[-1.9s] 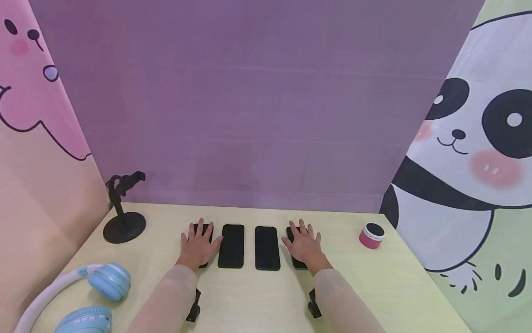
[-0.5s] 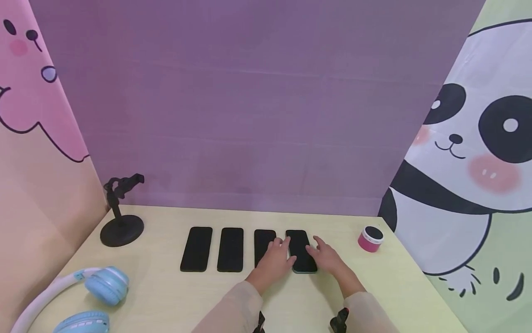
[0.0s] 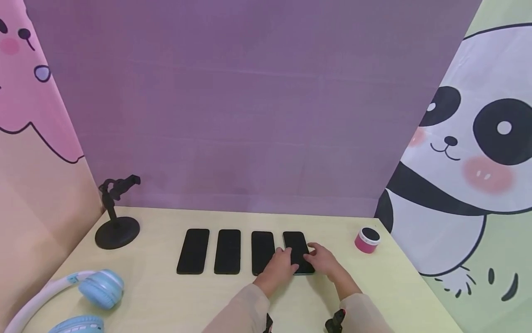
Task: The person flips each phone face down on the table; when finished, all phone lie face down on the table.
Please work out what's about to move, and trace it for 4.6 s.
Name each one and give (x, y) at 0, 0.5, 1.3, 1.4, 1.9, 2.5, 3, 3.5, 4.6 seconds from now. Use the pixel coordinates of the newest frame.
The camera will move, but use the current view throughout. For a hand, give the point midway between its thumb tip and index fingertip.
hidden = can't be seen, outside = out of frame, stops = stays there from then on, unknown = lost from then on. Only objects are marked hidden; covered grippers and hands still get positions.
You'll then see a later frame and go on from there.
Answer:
left hand: (303, 254) (302, 256) (302, 254) (304, 252) (312, 247) (310, 243) (308, 240) (300, 244) (300, 257)

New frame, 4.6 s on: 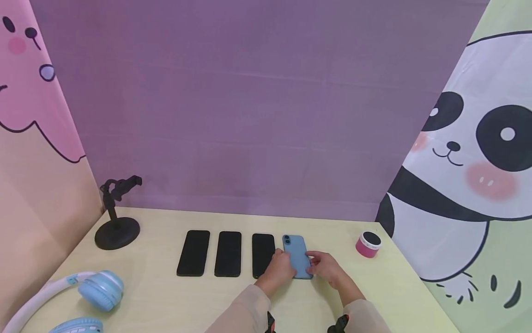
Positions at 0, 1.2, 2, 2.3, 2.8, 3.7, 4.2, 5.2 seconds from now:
left hand: (301, 260) (269, 258) (267, 258) (269, 257) (277, 252) (280, 246) (273, 243) (266, 256)
right hand: (315, 258) (284, 258) (285, 256) (285, 252) (285, 247) (283, 247) (278, 257) (279, 258)

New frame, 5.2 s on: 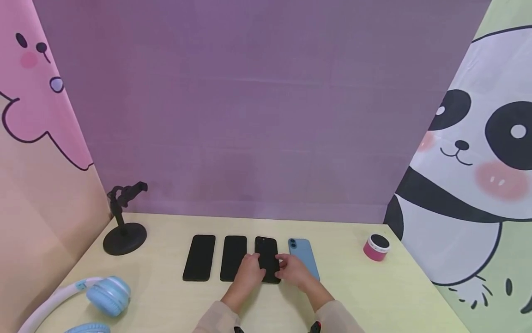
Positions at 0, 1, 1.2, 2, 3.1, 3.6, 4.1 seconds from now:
left hand: (272, 260) (273, 259) (269, 256) (238, 263) (242, 261) (249, 251) (248, 249)
right hand: (285, 262) (286, 259) (283, 255) (253, 262) (252, 255) (252, 251) (251, 251)

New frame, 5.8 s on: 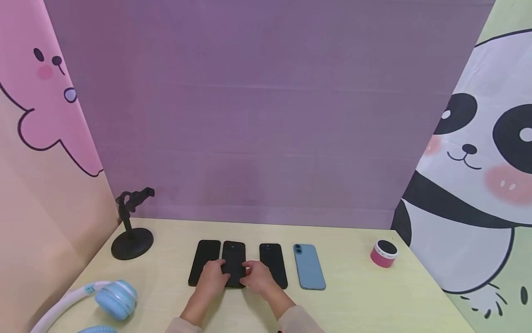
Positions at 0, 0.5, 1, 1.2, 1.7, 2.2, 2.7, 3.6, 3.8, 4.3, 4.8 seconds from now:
left hand: (238, 264) (242, 267) (242, 264) (227, 259) (207, 266) (206, 268) (211, 264) (219, 256) (217, 256) (210, 252) (201, 262)
right hand: (253, 268) (255, 268) (255, 265) (244, 262) (223, 266) (222, 263) (221, 258) (223, 255) (221, 255) (214, 265) (215, 267)

